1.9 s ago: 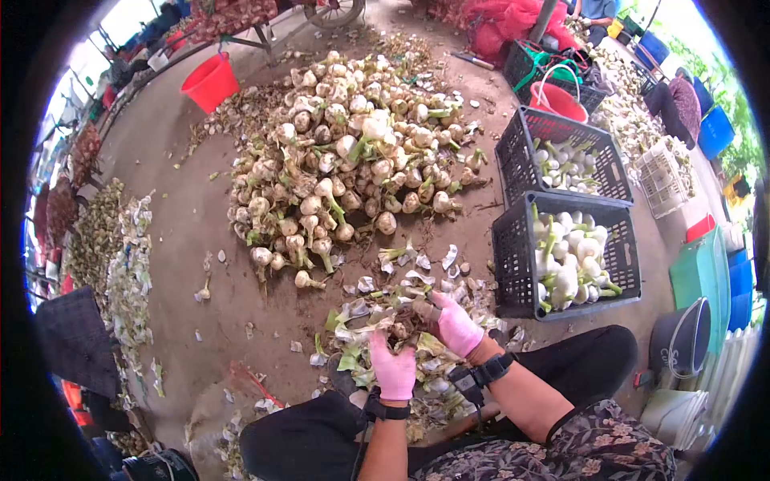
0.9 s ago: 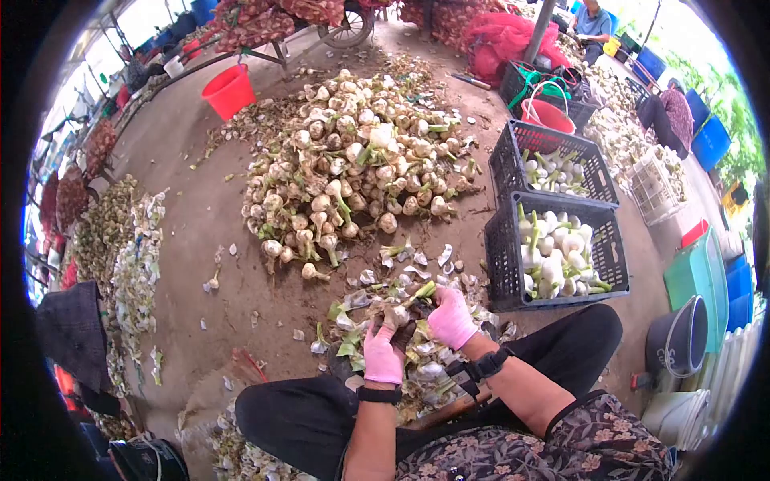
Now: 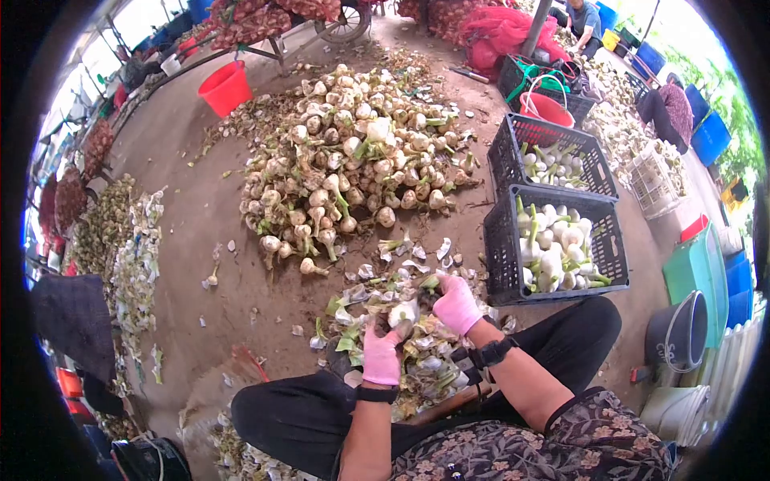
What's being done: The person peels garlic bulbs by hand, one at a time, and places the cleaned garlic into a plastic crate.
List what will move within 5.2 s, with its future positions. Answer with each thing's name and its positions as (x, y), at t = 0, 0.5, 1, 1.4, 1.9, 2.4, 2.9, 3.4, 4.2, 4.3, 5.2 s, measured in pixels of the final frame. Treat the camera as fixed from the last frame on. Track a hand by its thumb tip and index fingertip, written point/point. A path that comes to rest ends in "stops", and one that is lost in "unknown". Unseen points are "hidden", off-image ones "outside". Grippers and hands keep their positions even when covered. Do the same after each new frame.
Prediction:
medium garlic bulb with short green stalk: (437, 200) (437, 200) (437, 200) (437, 200) (437, 200) (437, 200) (437, 200) (437, 200) (400, 282) (398, 293) (394, 311)
left hand: (402, 324)/(392, 308) (412, 328)/(402, 307) (405, 328)/(404, 312) (403, 325)/(400, 309) (407, 323)/(402, 311) (413, 330)/(401, 306) (409, 318)/(388, 310) (407, 314)/(401, 309) (406, 312)/(385, 298) (406, 319)/(381, 296) (405, 322)/(387, 305)
right hand: (436, 299)/(423, 286) (439, 305)/(419, 289) (430, 313)/(426, 301) (450, 308)/(429, 292) (436, 321)/(426, 307) (450, 311)/(434, 290) (424, 324)/(410, 293) (496, 181)/(494, 176) (421, 278)/(409, 270) (419, 285)/(404, 277) (418, 305)/(407, 283)

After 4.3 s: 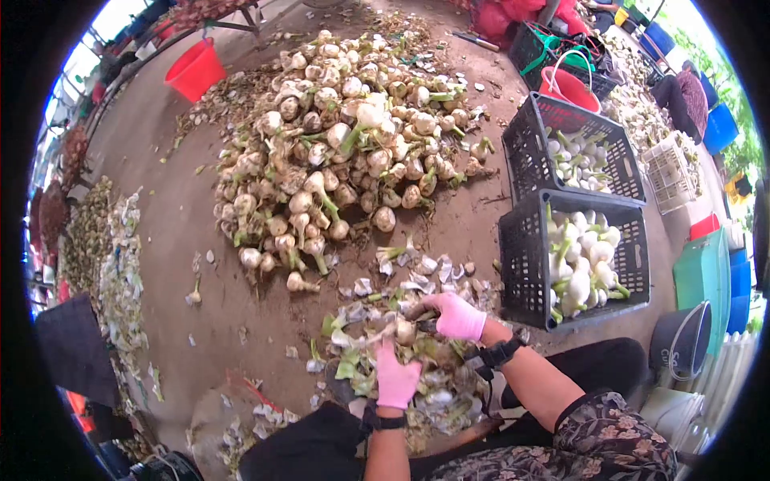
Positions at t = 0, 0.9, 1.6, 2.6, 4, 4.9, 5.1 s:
medium garlic bulb with short green stalk: (404, 329) (403, 384) (396, 383) (427, 394) hidden hidden hidden
round garlic bulb with long green stalk: (384, 219) (384, 219) (384, 219) (384, 219) (384, 219) (398, 343) (409, 350)
left hand: (415, 361)/(384, 333) (418, 393)/(396, 371) (405, 383)/(396, 362) (415, 401)/(412, 373) (414, 364)/(401, 349) (412, 358)/(376, 338) (422, 370)/(389, 350)
right hand: (430, 324)/(411, 315) (434, 371)/(420, 348) (435, 373)/(427, 353) (438, 367)/(433, 355) (452, 289)/(444, 276) (405, 332)/(393, 318) (410, 350)/(405, 322)

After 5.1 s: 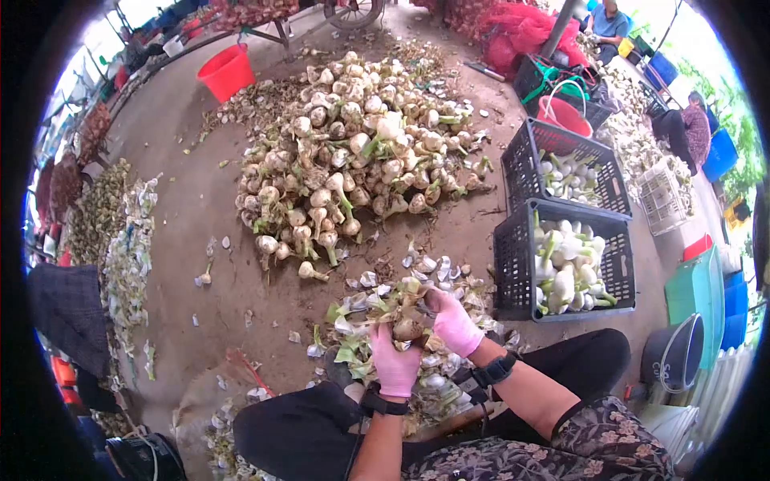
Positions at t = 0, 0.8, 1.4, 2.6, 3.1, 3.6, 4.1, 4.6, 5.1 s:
round garlic bulb with long green stalk: (408, 327) (407, 341) (406, 347) (433, 366) (438, 365) (437, 370) (444, 368) (441, 376) (449, 369)
left hand: (419, 339)/(391, 318) (407, 355)/(397, 334) (420, 360)/(401, 334) (404, 354)/(425, 342) (441, 378)/(435, 347) (452, 378)/(436, 358) (456, 380)/(441, 355) (452, 384)/(439, 364) (453, 379)/(440, 354)
right hand: (411, 314)/(408, 291) (448, 328)/(431, 311) (437, 332)/(426, 318) (439, 323)/(427, 308) (463, 324)/(456, 301) (456, 360)/(437, 354) (475, 343)/(457, 334) (464, 371)/(453, 367) (481, 322)/(476, 317)

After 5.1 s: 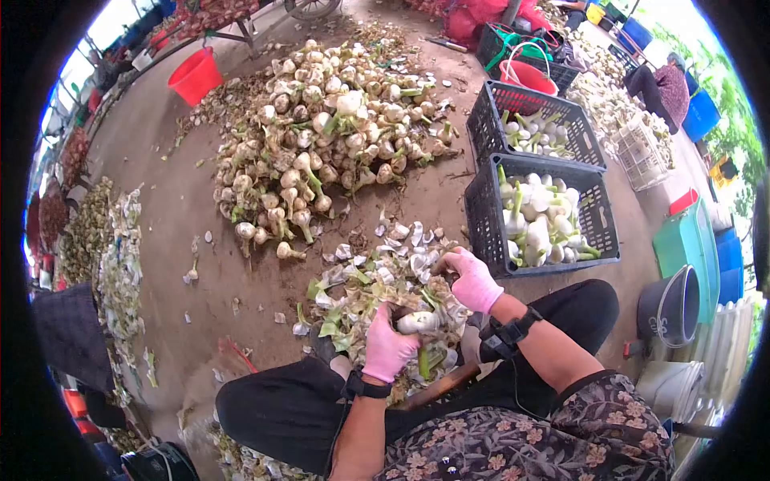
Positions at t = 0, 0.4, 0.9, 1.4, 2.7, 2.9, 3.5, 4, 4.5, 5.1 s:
round garlic bulb with long green stalk: (417, 322) (415, 322) (419, 332) (415, 319) (472, 261) (586, 216) hidden hidden hidden hidden
large garlic bulb with loose leafy skin: (349, 105) (349, 105) (349, 105) (349, 105) (349, 105) (349, 105) (348, 108) (359, 202) (370, 281) (376, 296)
left hand: (426, 334)/(409, 310) (427, 330)/(402, 312) (433, 339)/(410, 322) (424, 328)/(403, 304) (416, 318)/(390, 283) (402, 309)/(383, 290) (396, 306)/(390, 301) (385, 300)/(375, 292) (382, 295)/(344, 276) (387, 309)/(364, 286)
right hand: (451, 275)/(444, 271) (438, 316)/(420, 309) (439, 328)/(424, 323) (446, 294)/(432, 286) (469, 266)/(461, 253) (557, 225)/(552, 210) (357, 122)/(351, 98) (355, 184)/(351, 172) (370, 258)/(368, 252) (393, 286)/(386, 268)

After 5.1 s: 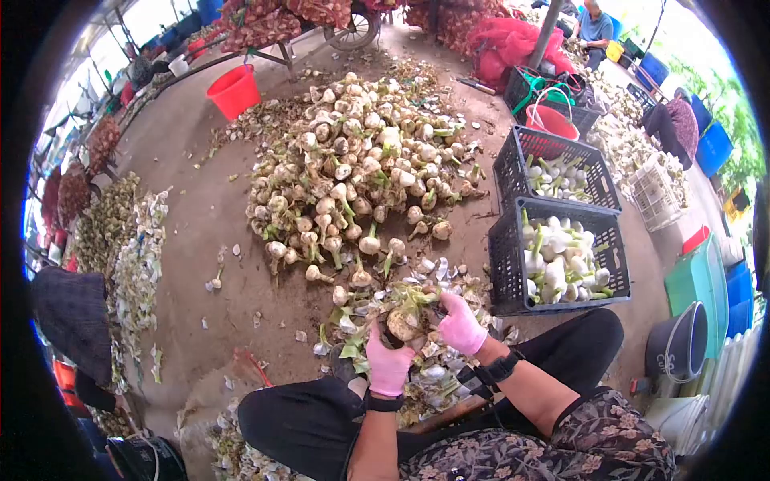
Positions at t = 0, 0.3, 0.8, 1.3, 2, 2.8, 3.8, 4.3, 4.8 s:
large garlic bulb with loose leafy skin: (404, 322) (416, 329) (420, 330) (416, 336) (423, 337) (424, 341) (415, 328) (410, 331) (403, 339)
left hand: (419, 332)/(398, 310) (394, 333)/(407, 315) (399, 333)/(417, 317) (402, 337)/(413, 320) (409, 345)/(417, 322) (412, 347)/(414, 323) (398, 332)/(413, 316) (414, 344)/(412, 322) (425, 352)/(396, 323)
right hand: (424, 313)/(419, 296) (434, 314)/(425, 295) (426, 321)/(424, 305) (430, 316)/(432, 309) (449, 323)/(435, 297) (452, 331)/(433, 310) (445, 345)/(443, 301) (453, 340)/(434, 322) (471, 312)/(466, 321)

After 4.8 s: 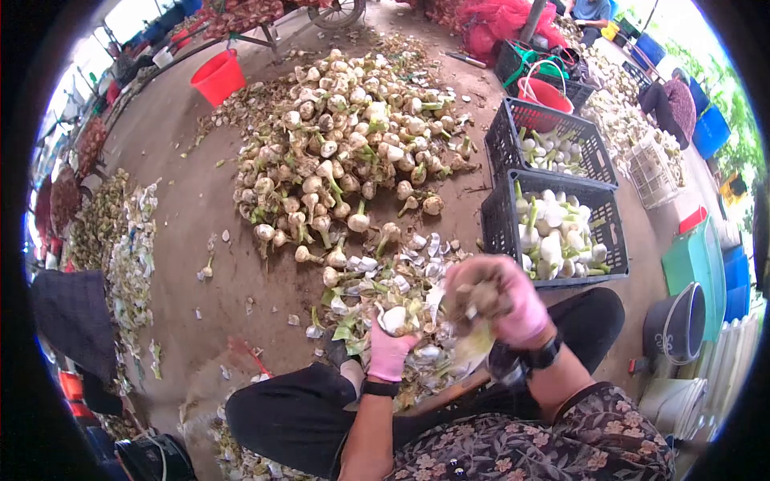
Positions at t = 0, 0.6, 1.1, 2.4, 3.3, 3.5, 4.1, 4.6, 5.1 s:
large garlic bulb with loose leafy skin: (393, 320) (409, 311) (480, 239) hidden hidden hidden hidden hidden hidden
brownish garlic bulb with thick green stalk: (432, 204) (432, 204) (432, 204) (428, 193) (386, 286) (384, 298) (398, 306) (393, 305) (402, 315)
left hand: (417, 333)/(387, 303) (425, 321)/(407, 295) (403, 304)/(402, 303) (424, 315)/(408, 302) (410, 299)/(377, 281) (406, 309)/(370, 292) (411, 319)/(392, 292) (411, 315)/(388, 289) (374, 307)/(409, 298)
right hand: (460, 292)/(455, 301) (423, 303)/(420, 282) (499, 236)/(495, 231) (439, 199)/(438, 186) (391, 279)/(388, 254) (380, 286)/(379, 264) (412, 288)/(407, 267) (412, 295)/(399, 273) (426, 296)/(415, 277)

